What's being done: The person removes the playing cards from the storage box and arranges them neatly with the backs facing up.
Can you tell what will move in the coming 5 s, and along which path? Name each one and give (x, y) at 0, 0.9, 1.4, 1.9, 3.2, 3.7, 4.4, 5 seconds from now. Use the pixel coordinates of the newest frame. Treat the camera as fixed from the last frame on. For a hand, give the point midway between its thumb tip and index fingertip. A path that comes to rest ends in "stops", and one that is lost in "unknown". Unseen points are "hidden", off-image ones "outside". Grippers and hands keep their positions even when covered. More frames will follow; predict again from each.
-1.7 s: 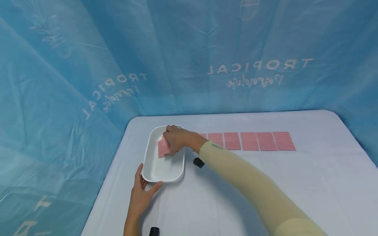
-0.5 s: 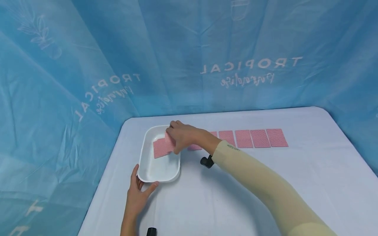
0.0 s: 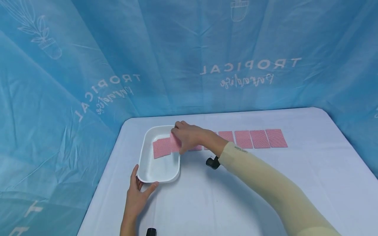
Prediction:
red-backed playing card: (177, 143) (189, 149) (192, 158) (194, 160) (197, 163) stops
right hand: (177, 144) (187, 150) (191, 160) (193, 162) (194, 163) (193, 157) (184, 142) (174, 144)

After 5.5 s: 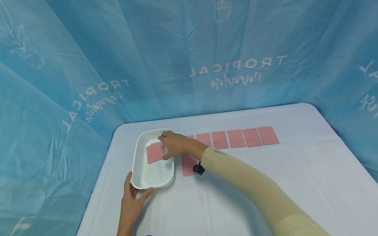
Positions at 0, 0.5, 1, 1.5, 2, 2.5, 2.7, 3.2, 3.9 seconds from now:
right hand: (162, 149) (160, 150) (157, 152) (157, 153) (158, 153) (157, 154) (157, 154) (154, 152) (154, 151)

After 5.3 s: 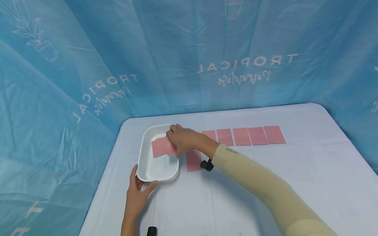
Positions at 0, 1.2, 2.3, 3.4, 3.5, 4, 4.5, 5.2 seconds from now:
red-backed playing card: (172, 146) (189, 151) (205, 158) (211, 159) stops
right hand: (174, 146) (187, 152) (206, 158) (210, 160) (210, 160) (205, 156) (196, 150) (182, 143)

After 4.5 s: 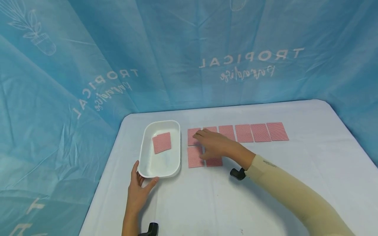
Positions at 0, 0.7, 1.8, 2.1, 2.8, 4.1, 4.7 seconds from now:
right hand: (197, 147) (183, 140) (171, 141) (170, 141) (165, 141) (163, 144) (166, 147)

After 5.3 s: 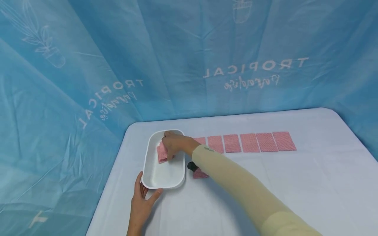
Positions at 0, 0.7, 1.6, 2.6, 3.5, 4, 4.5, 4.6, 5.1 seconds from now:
red-backed playing card: (166, 150) (168, 150) (172, 149) (179, 153) (196, 157) (205, 159) (212, 160) (214, 160) (221, 162)
right hand: (168, 153) (168, 153) (173, 152) (181, 153) (195, 158) (205, 159) (213, 160) (214, 160) (221, 162)

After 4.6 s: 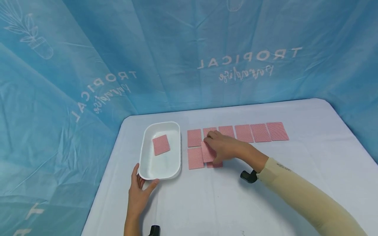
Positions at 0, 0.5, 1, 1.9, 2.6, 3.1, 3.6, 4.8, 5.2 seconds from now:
red-backed playing card: (209, 151) (216, 154) (221, 154) (230, 155) stops
right hand: (209, 152) (216, 154) (222, 154) (230, 155) (229, 155) (224, 150) (217, 147) (189, 143) (180, 141)

